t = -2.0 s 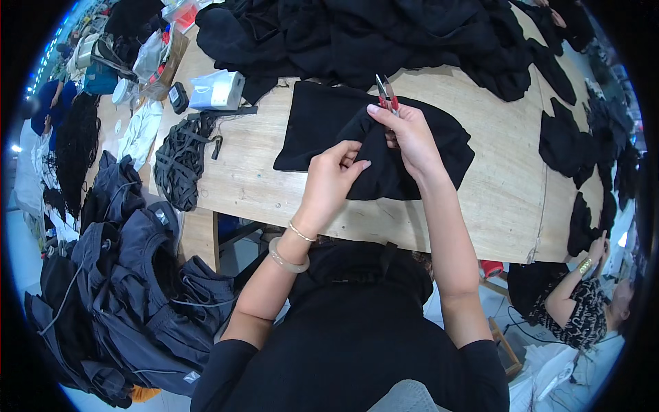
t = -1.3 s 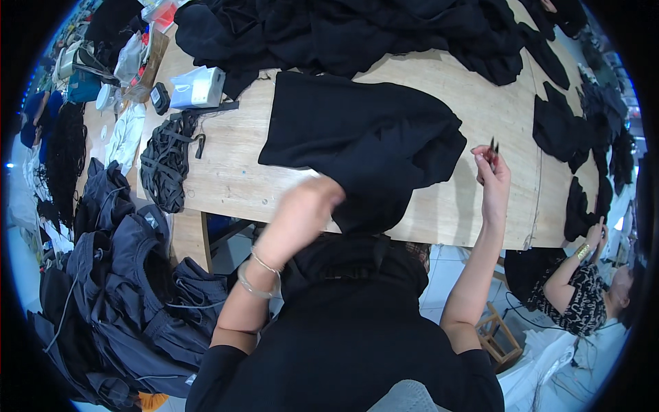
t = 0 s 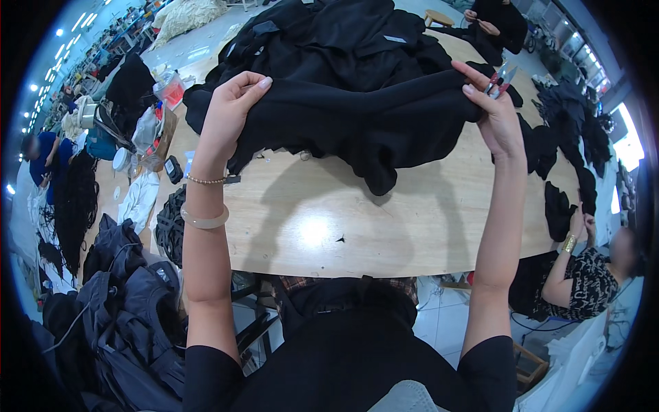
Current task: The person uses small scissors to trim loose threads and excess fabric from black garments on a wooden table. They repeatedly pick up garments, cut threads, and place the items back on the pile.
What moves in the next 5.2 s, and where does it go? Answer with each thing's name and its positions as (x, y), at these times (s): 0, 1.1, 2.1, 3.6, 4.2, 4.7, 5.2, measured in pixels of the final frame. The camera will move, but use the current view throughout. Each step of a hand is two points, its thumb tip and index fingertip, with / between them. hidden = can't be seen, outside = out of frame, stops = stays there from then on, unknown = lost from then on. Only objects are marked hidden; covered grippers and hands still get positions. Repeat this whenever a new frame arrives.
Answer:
red-handled thread snips: (500, 82) (520, 38) (472, 100) (445, 137) (397, 182) (403, 204) (405, 179)
black shorts: (360, 124) (357, 119) (353, 70) hidden hidden hidden hidden
black shorts: hidden hidden hidden (379, 211) (352, 207) (352, 200) (353, 200)
left hand: (268, 79)/(273, 84) (254, 54)/(260, 62) (284, 85)/(279, 89) (361, 203)/(367, 185) (351, 200)/(356, 189) (354, 203)/(356, 196) (351, 202)/(354, 191)
right hand: (466, 89)/(457, 65) (491, 52)/(473, 35) (466, 106)/(461, 103) (416, 145)/(419, 153) (363, 176)/(363, 168) (368, 194)/(369, 182) (389, 175)/(393, 178)

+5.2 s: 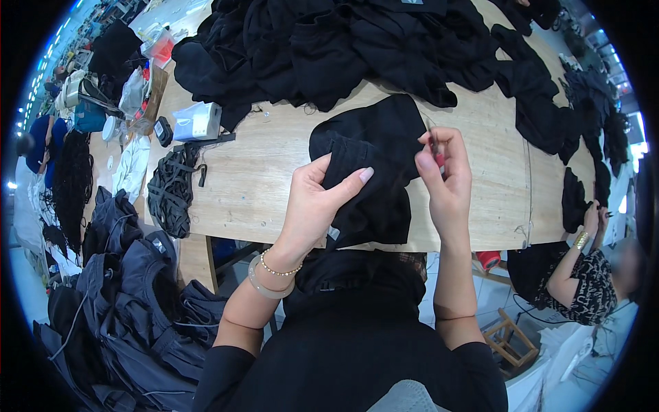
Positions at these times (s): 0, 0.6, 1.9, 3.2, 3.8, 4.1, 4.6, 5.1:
red-handled thread snips: (437, 154) (412, 168) (456, 122) (381, 167) (386, 167) (380, 170) (386, 163) (375, 167)
left hand: (367, 176)/(370, 161) (374, 176)/(374, 161) (354, 192)/(353, 175) (355, 191)/(358, 175) (348, 190)/(354, 175) (347, 193)/(353, 180) (336, 176)/(350, 176) (334, 177)/(351, 185)
right hand: (418, 147)/(421, 149) (402, 179)/(417, 162) (443, 123)/(446, 117) (375, 183)/(376, 159) (388, 182)/(387, 153) (382, 183)/(378, 157) (385, 179)/(388, 150) (373, 179)/(375, 154)

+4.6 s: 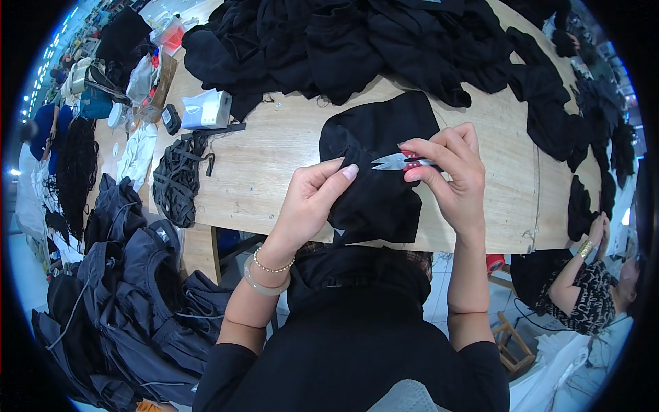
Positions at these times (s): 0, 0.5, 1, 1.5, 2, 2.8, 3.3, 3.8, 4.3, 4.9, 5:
red-handled thread snips: (404, 161) (392, 164) (396, 167) (396, 167) (410, 158) (386, 161) (474, 131) (433, 169) (422, 139) (455, 131) (427, 148)
black shorts: (378, 168) (376, 169) (375, 169) (375, 168) (372, 171) (377, 159) (382, 161) (373, 182) (383, 192) stops
left hand: (352, 172)/(365, 172) (350, 172)/(367, 181) (349, 172)/(365, 180) (347, 171)/(361, 182) (326, 153)/(360, 162) (366, 189)/(362, 181) (368, 184)/(368, 179) (338, 184)/(332, 173) (380, 165)/(382, 165) (364, 172)/(366, 170) (360, 172)/(363, 171)
right hand: (402, 177)/(407, 148) (390, 176)/(393, 151) (395, 181)/(398, 155) (396, 186)/(399, 154) (386, 194)/(393, 150) (380, 151)/(379, 143) (450, 123)/(451, 122) (411, 187)/(423, 178) (403, 142)/(404, 134) (441, 133)/(441, 139) (420, 153)/(429, 148)

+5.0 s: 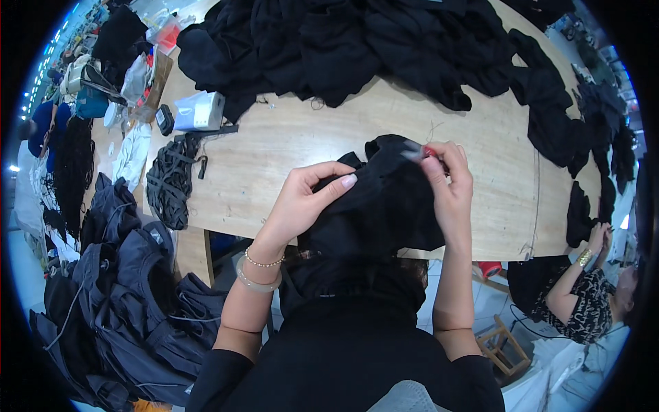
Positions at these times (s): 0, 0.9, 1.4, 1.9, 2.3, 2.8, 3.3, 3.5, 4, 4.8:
red-handled thread snips: (424, 154) (391, 173) (388, 174) (393, 181) (369, 195) (382, 180) (438, 133) (402, 165) (391, 177) (391, 192)
left hand: (352, 180)/(356, 178) (347, 178)/(356, 177) (347, 178)/(356, 178) (344, 177)/(355, 180) (345, 172)/(354, 182) (346, 169)/(356, 181) (348, 173)/(358, 176) (345, 175)/(356, 174) (345, 174)/(355, 169) (345, 172)/(354, 162)
right hand: (417, 160)/(426, 155) (382, 181)/(400, 168) (376, 185)/(392, 169) (382, 191)/(402, 162) (373, 179)/(377, 170) (373, 171)/(374, 163) (414, 141)/(402, 141) (390, 172)/(403, 154) (381, 190)/(399, 166) (379, 199)/(396, 190)

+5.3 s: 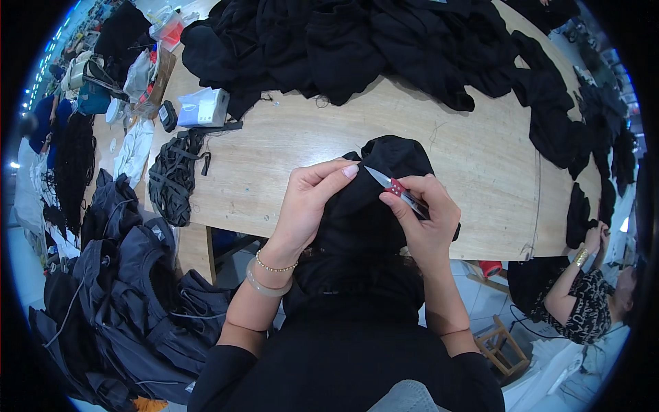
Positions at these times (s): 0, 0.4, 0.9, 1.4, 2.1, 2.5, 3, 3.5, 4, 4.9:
red-handled thread snips: (394, 187) (391, 179) (391, 176) (416, 119) (402, 165) (402, 165) (399, 166) (411, 139) (422, 85) (416, 130)
right hand: (383, 196)/(400, 182) (383, 193)/(398, 173) (385, 186)/(400, 169) (392, 124)/(396, 130) (392, 185)/(404, 152) (391, 184)/(406, 153) (389, 186)/(401, 155) (422, 127)/(393, 126) (415, 88)/(430, 91) (399, 147)/(402, 126)

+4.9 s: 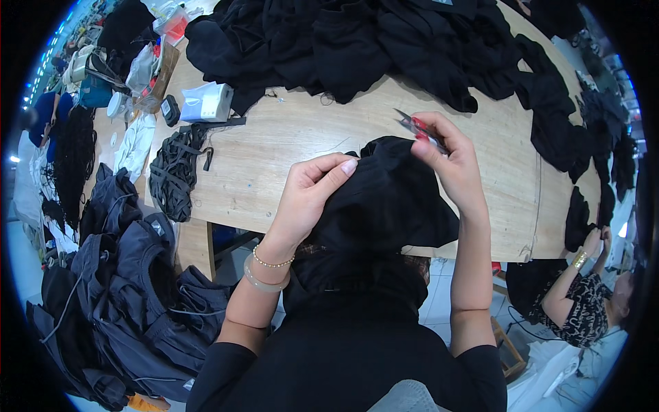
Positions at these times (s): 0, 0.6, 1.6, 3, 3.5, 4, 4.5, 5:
red-handled thread snips: (420, 130) (399, 130) (417, 150) (418, 141) (397, 139) (381, 173) stops
black shorts: (381, 197) (375, 199) (376, 187) (372, 184) (368, 187) stops
left hand: (350, 166)/(361, 165) (342, 143)/(350, 155) (349, 180)/(360, 167) (360, 177)/(360, 162) (355, 163)/(351, 160) (354, 168)/(350, 166) stops
right hand: (403, 146)/(406, 125) (391, 139)/(384, 147) (398, 160)/(386, 160) (399, 140)/(388, 147) (397, 138)/(389, 143) (377, 176)/(387, 171) stops

